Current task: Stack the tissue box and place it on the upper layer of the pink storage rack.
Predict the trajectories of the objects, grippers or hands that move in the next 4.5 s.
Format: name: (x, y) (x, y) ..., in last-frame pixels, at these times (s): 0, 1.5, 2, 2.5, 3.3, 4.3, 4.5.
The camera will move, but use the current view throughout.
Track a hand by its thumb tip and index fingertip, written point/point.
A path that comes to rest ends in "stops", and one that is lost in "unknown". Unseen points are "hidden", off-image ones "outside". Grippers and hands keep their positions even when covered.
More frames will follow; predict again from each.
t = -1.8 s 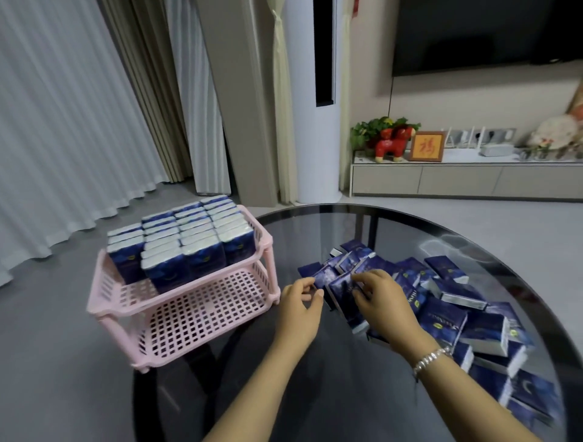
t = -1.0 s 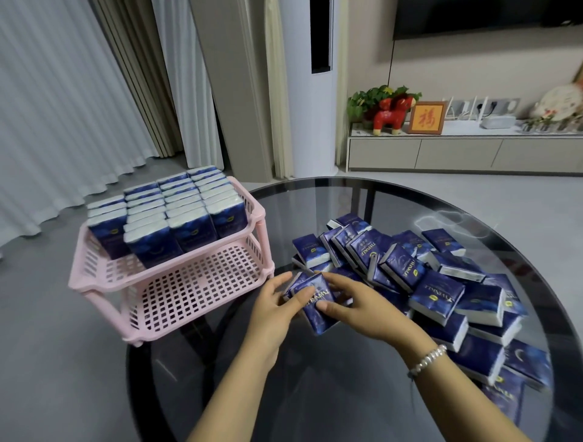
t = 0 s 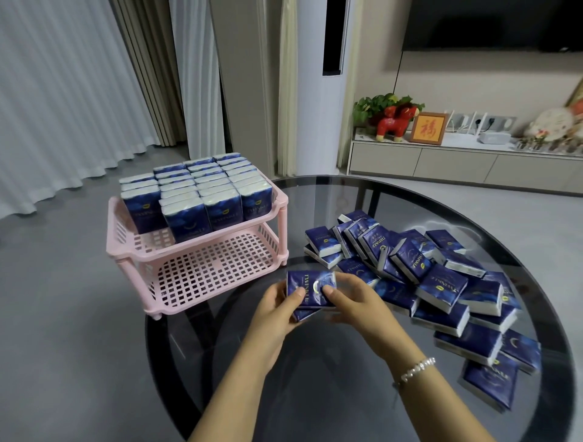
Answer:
stack of blue tissue packs: (310, 292) (290, 284) (286, 287) (306, 298) (283, 279) (305, 310) (307, 306)
left hand: (304, 294)/(304, 282) (287, 280)/(287, 278) (281, 277)/(285, 271) (282, 274)/(301, 278) (275, 269)/(277, 265) (323, 328)/(305, 276) (329, 334)/(310, 275)
right hand: (323, 288)/(323, 273) (310, 244)/(321, 238) (309, 252)/(317, 236) (325, 279)/(300, 268) (310, 264)/(322, 246) (322, 323)/(324, 294) (322, 324)/(312, 283)

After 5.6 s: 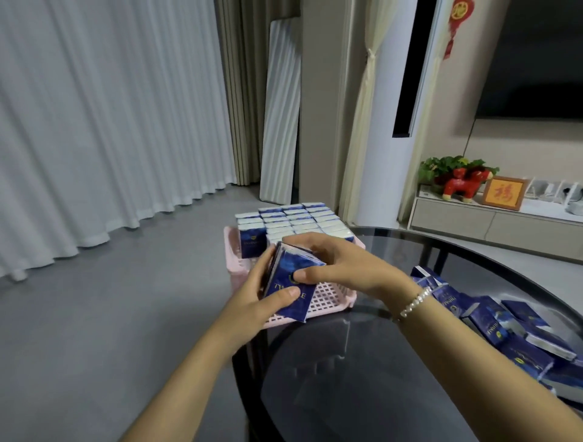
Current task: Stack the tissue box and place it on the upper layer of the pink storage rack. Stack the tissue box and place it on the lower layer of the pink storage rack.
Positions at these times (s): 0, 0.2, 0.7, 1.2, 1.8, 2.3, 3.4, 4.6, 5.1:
pink two-tier storage rack: (296, 278) (296, 278) (296, 278) (296, 278) (296, 278) (290, 273) (329, 284) stops
stack of blue tissue packs: (291, 281) (263, 247) (258, 245) (265, 250) (264, 254) (276, 247) stops
stack of blue tissue packs: hidden hidden hidden hidden hidden hidden hidden outside (427, 417)
left hand: (297, 290)/(279, 240) (269, 258)/(245, 208) (262, 251)/(232, 211) (267, 258)/(238, 218) (262, 250)/(254, 218) (256, 264)/(230, 232) (378, 327)/(360, 299) outside (428, 402)/(416, 396)
right hand: (292, 273)/(281, 242) (257, 243)/(245, 207) (252, 243)/(240, 218) (256, 243)/(247, 224) (263, 238)/(254, 222) (333, 232)/(348, 220) (462, 349)/(463, 331) (532, 438)/(536, 408) (473, 424)/(501, 397)

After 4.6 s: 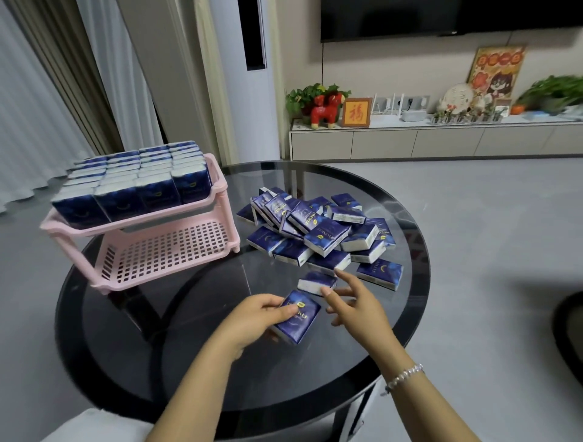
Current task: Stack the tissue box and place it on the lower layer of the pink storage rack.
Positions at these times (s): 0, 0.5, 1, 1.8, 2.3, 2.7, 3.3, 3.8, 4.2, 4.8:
stack of blue tissue packs: (297, 316) (258, 307) (268, 283) (266, 276) (269, 269) (264, 269) (253, 261) (246, 268) (256, 277) (243, 275)
left hand: (295, 310)/(296, 310) (255, 295)/(250, 295) (252, 278)/(259, 278) (266, 271)/(259, 273) (259, 273)/(253, 276) (264, 264)/(260, 266) (250, 259)/(244, 260) (247, 263)/(242, 261) (247, 266)/(252, 264) (243, 294)/(235, 261)
right hand: (321, 287)/(329, 266) (290, 296)/(314, 269) (287, 277)/(280, 257) (301, 254)/(320, 228) (286, 257)/(299, 263) (269, 259)/(280, 262) (292, 226)/(308, 219) (284, 234)/(271, 217) (265, 270)/(258, 256) (252, 293)/(244, 263)

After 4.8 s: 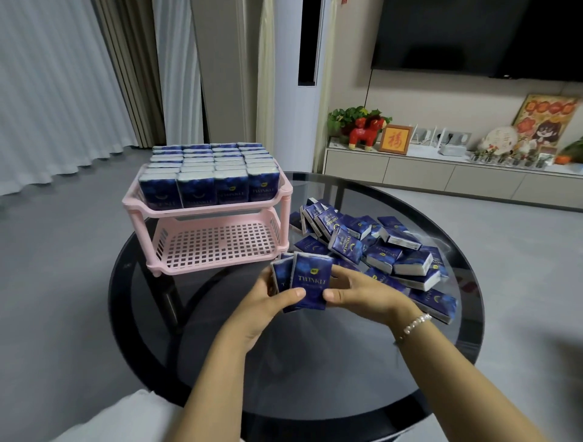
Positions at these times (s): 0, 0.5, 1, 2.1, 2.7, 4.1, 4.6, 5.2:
stack of blue tissue packs: (303, 281) (290, 297) (284, 289) (261, 226) stops
stack of blue tissue packs: hidden (339, 268) (339, 268) (339, 268) (339, 268) (338, 272) (301, 268) (318, 280)
left hand: (306, 299)/(291, 265) (297, 325)/(257, 266) (293, 311)/(265, 260) (265, 230)/(260, 215) (267, 233)/(255, 211) (345, 277)/(324, 258) (302, 271)/(291, 256) (312, 263)/(320, 262)
right hand: (317, 300)/(302, 268) (308, 325)/(295, 265) (299, 300)/(286, 260) (277, 242)/(280, 240) (277, 242)/(280, 240) (346, 237)/(350, 228) (356, 262)/(353, 254) (323, 261)/(321, 249)

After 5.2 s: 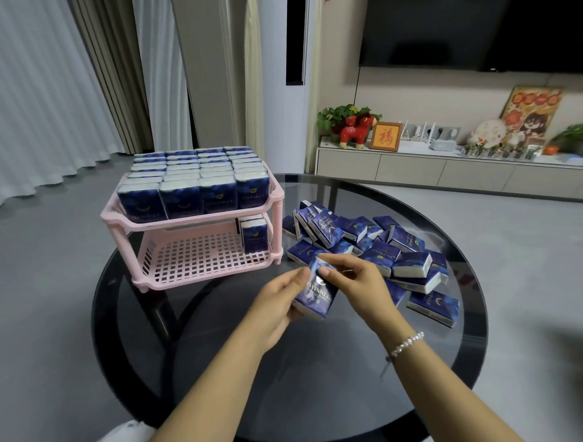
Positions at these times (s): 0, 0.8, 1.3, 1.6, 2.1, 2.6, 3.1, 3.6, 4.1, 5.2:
stack of blue tissue packs: (315, 290) (270, 273) (284, 281) (298, 284) (289, 287) (283, 290) (243, 252) (255, 243) (252, 245) (259, 244)
left hand: (308, 271)/(317, 269) (267, 261)/(260, 248) (274, 267)/(271, 250) (295, 259)/(295, 257) (291, 305)/(275, 255) (287, 313)/(272, 259) (249, 266)/(232, 235) (257, 255)/(244, 228) (254, 250)/(242, 229) (261, 236)/(240, 213)
right hand: (319, 269)/(316, 255) (301, 264)/(314, 248) (326, 253)/(318, 247) (302, 256)/(296, 251) (302, 290)/(296, 255) (296, 302)/(287, 257) (281, 244)/(281, 231) (276, 246)/(272, 241) stops

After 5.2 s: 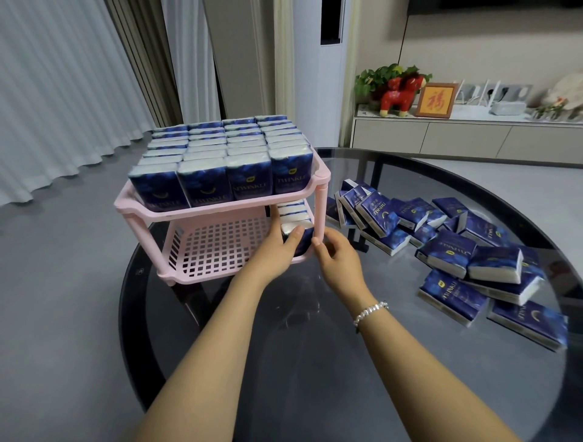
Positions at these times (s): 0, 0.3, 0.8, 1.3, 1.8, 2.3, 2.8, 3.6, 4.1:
stack of blue tissue packs: (377, 214) (377, 214) (374, 210) (363, 229) (333, 264) (323, 258) (335, 266) (327, 265) (319, 263)
left hand: (300, 224)/(274, 197) (296, 228)/(270, 203) (333, 253)/(338, 258) (336, 246)/(342, 246) (334, 263)/(330, 249) (325, 255)/(325, 244) (327, 253)/(336, 251) (325, 264)/(330, 246) (318, 262)/(324, 241)
right hand: (314, 238)/(310, 229) (318, 237)/(315, 224) (376, 215)/(378, 204) (358, 245)/(368, 207) (360, 241)/(360, 212) (349, 218)/(367, 215) (382, 221)/(384, 215) (346, 215)/(358, 212) (350, 219)/(361, 211)

